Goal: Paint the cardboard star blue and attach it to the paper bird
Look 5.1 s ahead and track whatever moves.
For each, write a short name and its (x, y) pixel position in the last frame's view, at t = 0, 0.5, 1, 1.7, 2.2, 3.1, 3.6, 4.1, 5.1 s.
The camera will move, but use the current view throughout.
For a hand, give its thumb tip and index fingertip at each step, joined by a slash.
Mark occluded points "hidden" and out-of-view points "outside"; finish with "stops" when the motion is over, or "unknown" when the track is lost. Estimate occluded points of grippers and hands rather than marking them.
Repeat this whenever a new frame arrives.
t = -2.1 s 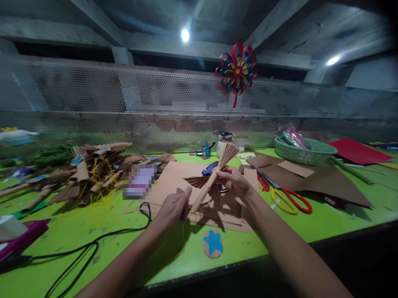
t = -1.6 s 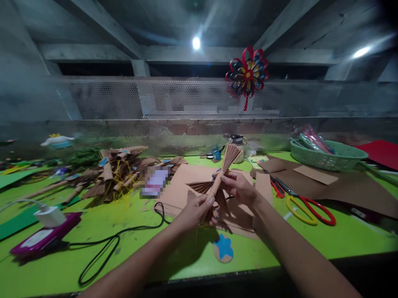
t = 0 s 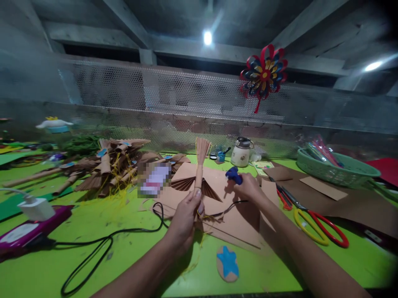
brown pleated paper bird: (198, 181) (202, 180) (204, 180) (204, 179) (204, 179) (205, 178) (206, 179) (204, 179) (189, 174)
blue hot glue gun: (233, 175) (244, 178) (241, 178) (241, 178) (241, 177) (241, 176) (241, 176) (241, 179) (249, 165)
left hand: (205, 190)/(202, 203) (205, 189)/(203, 205) (207, 192)/(204, 210) (205, 192)/(203, 213) (206, 192)/(204, 212) (207, 192)/(204, 213) (206, 191)/(205, 211) (207, 191)/(205, 210) (192, 184)/(191, 196)
right hand: (237, 186)/(234, 181) (247, 186)/(236, 190) (245, 186)/(233, 193) (245, 185)/(232, 193) (244, 184)/(233, 191) (244, 184)/(235, 193) (243, 185)/(233, 194) (243, 187)/(236, 199) (248, 168)/(244, 177)

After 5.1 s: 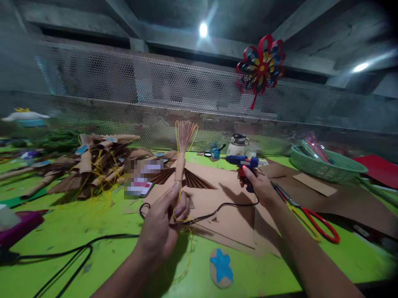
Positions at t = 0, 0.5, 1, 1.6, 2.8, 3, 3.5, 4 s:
brown pleated paper bird: (179, 174) (172, 176) (180, 173) (189, 180) (193, 184) (192, 184) (193, 183) (198, 186)
blue hot glue gun: (244, 164) (222, 175) (224, 181) stops
blue star on cardboard disc: (221, 267) (221, 267) (221, 267) (221, 267) (221, 267) (216, 267) (217, 252) (215, 212)
left hand: (183, 185)/(180, 199) (179, 182)/(181, 186) (182, 180)/(187, 184) (192, 188)/(196, 192) (197, 190)/(199, 195) (197, 190)/(199, 195) (196, 192)/(199, 195) (203, 198)/(203, 201)
right hand: (243, 167)/(239, 176) (223, 179)/(227, 174) (232, 182)/(234, 182) (227, 282)/(234, 265) (223, 256)/(217, 252) (219, 256)/(217, 259) (221, 247)/(226, 245) (223, 217)/(227, 219)

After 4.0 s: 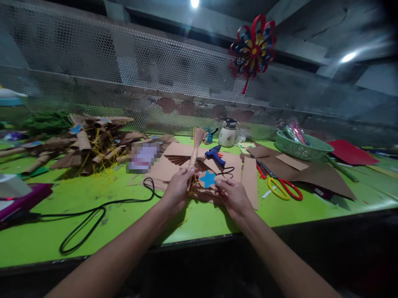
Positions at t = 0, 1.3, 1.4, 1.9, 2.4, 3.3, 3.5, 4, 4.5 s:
blue star on cardboard disc: (208, 179) (207, 144) (204, 149) (201, 155) (200, 155) (196, 158) stops
left hand: (197, 168)/(197, 171) (202, 169)/(200, 175) (203, 169)/(201, 174) (204, 170)/(201, 176) (203, 169)/(198, 177) (197, 167)/(191, 180) stops
right hand: (214, 180)/(217, 183) (212, 143)/(217, 144) (210, 147)/(214, 147) (206, 153)/(209, 153) (205, 152)/(209, 154) (202, 156)/(207, 158) (201, 157)/(206, 159) (205, 166)/(207, 165) (203, 166)/(204, 170)

